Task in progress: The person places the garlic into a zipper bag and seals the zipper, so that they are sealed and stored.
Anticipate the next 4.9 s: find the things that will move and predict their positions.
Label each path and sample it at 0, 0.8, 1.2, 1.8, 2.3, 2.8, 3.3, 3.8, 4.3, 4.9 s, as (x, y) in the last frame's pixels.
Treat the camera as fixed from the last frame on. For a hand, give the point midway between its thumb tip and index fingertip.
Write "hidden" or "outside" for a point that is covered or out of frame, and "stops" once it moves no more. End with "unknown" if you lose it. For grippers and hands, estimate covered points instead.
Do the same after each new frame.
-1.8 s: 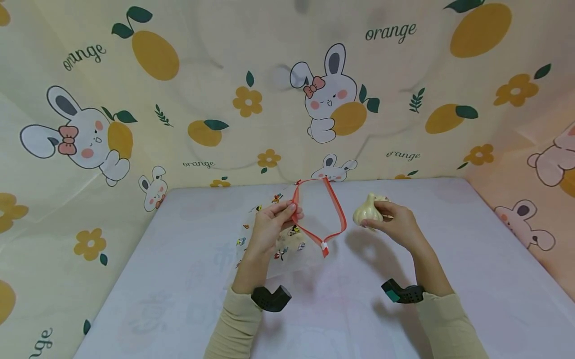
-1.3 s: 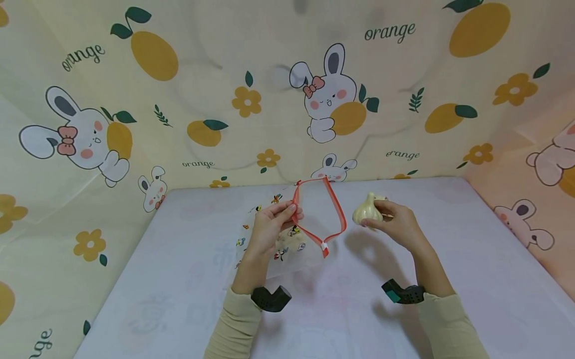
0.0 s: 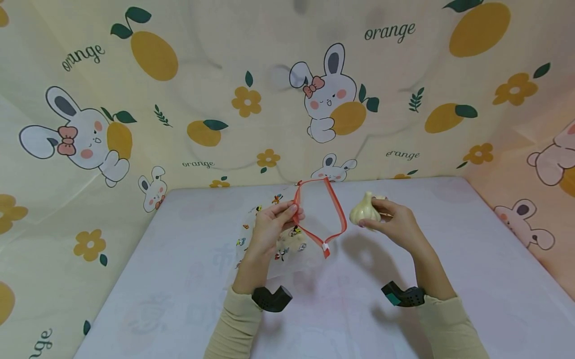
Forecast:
garlic bulb: (364, 211) (363, 212) (363, 211) (360, 210) (354, 209) (351, 209) stops
right hand: (370, 211) (370, 211) (368, 210) (364, 209) (358, 207) (356, 207) stops

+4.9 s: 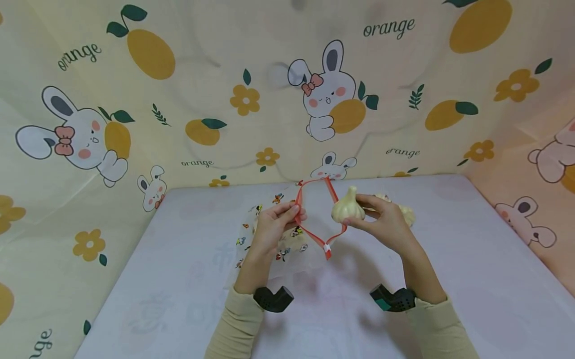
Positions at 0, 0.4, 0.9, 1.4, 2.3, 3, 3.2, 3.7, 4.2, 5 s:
garlic bulb: (347, 208) (345, 209) (342, 210) (338, 212) (314, 229) stops
right hand: (353, 208) (352, 209) (348, 210) (343, 211) (334, 216) (353, 206) (359, 203) (370, 200) (378, 197) (389, 197)

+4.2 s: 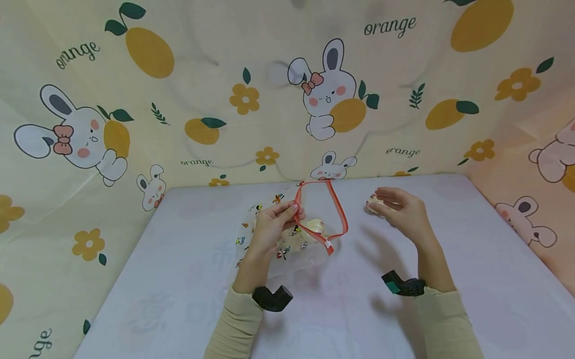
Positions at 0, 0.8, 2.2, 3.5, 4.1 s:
right hand: (378, 197) (389, 197) (399, 205) (410, 211) (411, 212)

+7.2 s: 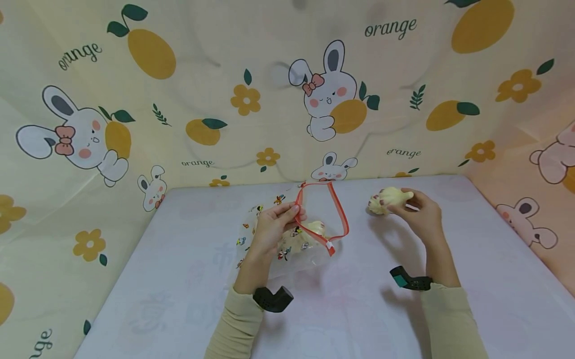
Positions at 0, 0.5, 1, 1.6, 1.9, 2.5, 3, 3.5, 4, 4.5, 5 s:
garlic bulb: (393, 198) (389, 197) (386, 197) (382, 197) (382, 197) (380, 196) (378, 197) (376, 197) (375, 196) (372, 197) (368, 199)
right hand: (401, 197) (398, 197) (395, 197) (391, 197) (390, 197) (388, 197) (386, 196) (384, 197) (382, 198) (379, 199) (376, 199)

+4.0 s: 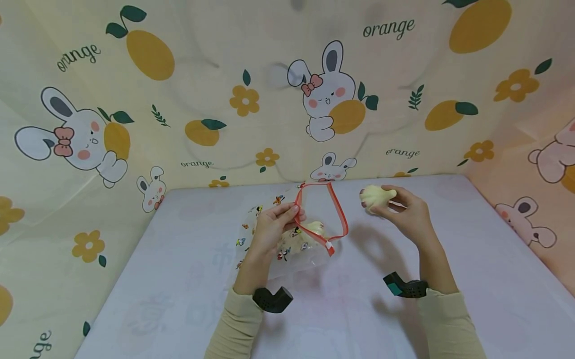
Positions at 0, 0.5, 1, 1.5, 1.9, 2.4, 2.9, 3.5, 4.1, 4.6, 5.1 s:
garlic bulb: (374, 196) (371, 197) (367, 199) (366, 199) (364, 200) (363, 201) (362, 202) (358, 203) (356, 205) stops
right hand: (381, 198) (378, 199) (375, 199) (374, 200) (372, 201) (370, 202) (369, 203) (365, 204) (362, 206) stops

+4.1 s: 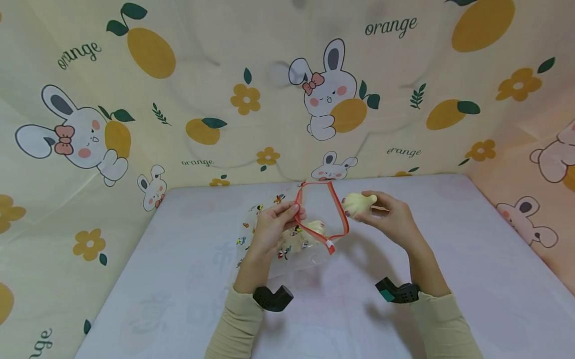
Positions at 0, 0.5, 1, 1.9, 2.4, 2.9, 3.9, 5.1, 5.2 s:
garlic bulb: (357, 204) (355, 205) (353, 207) (347, 210) (341, 214) (331, 220) (320, 222) (298, 233) (297, 233)
left hand: (304, 207) (304, 206) (305, 206) (305, 206) (305, 206) (305, 206) (304, 205) (288, 197) (286, 197)
right hand: (363, 205) (361, 208) (360, 208) (353, 211) (348, 214) (339, 219) (332, 222) (367, 200) (371, 198)

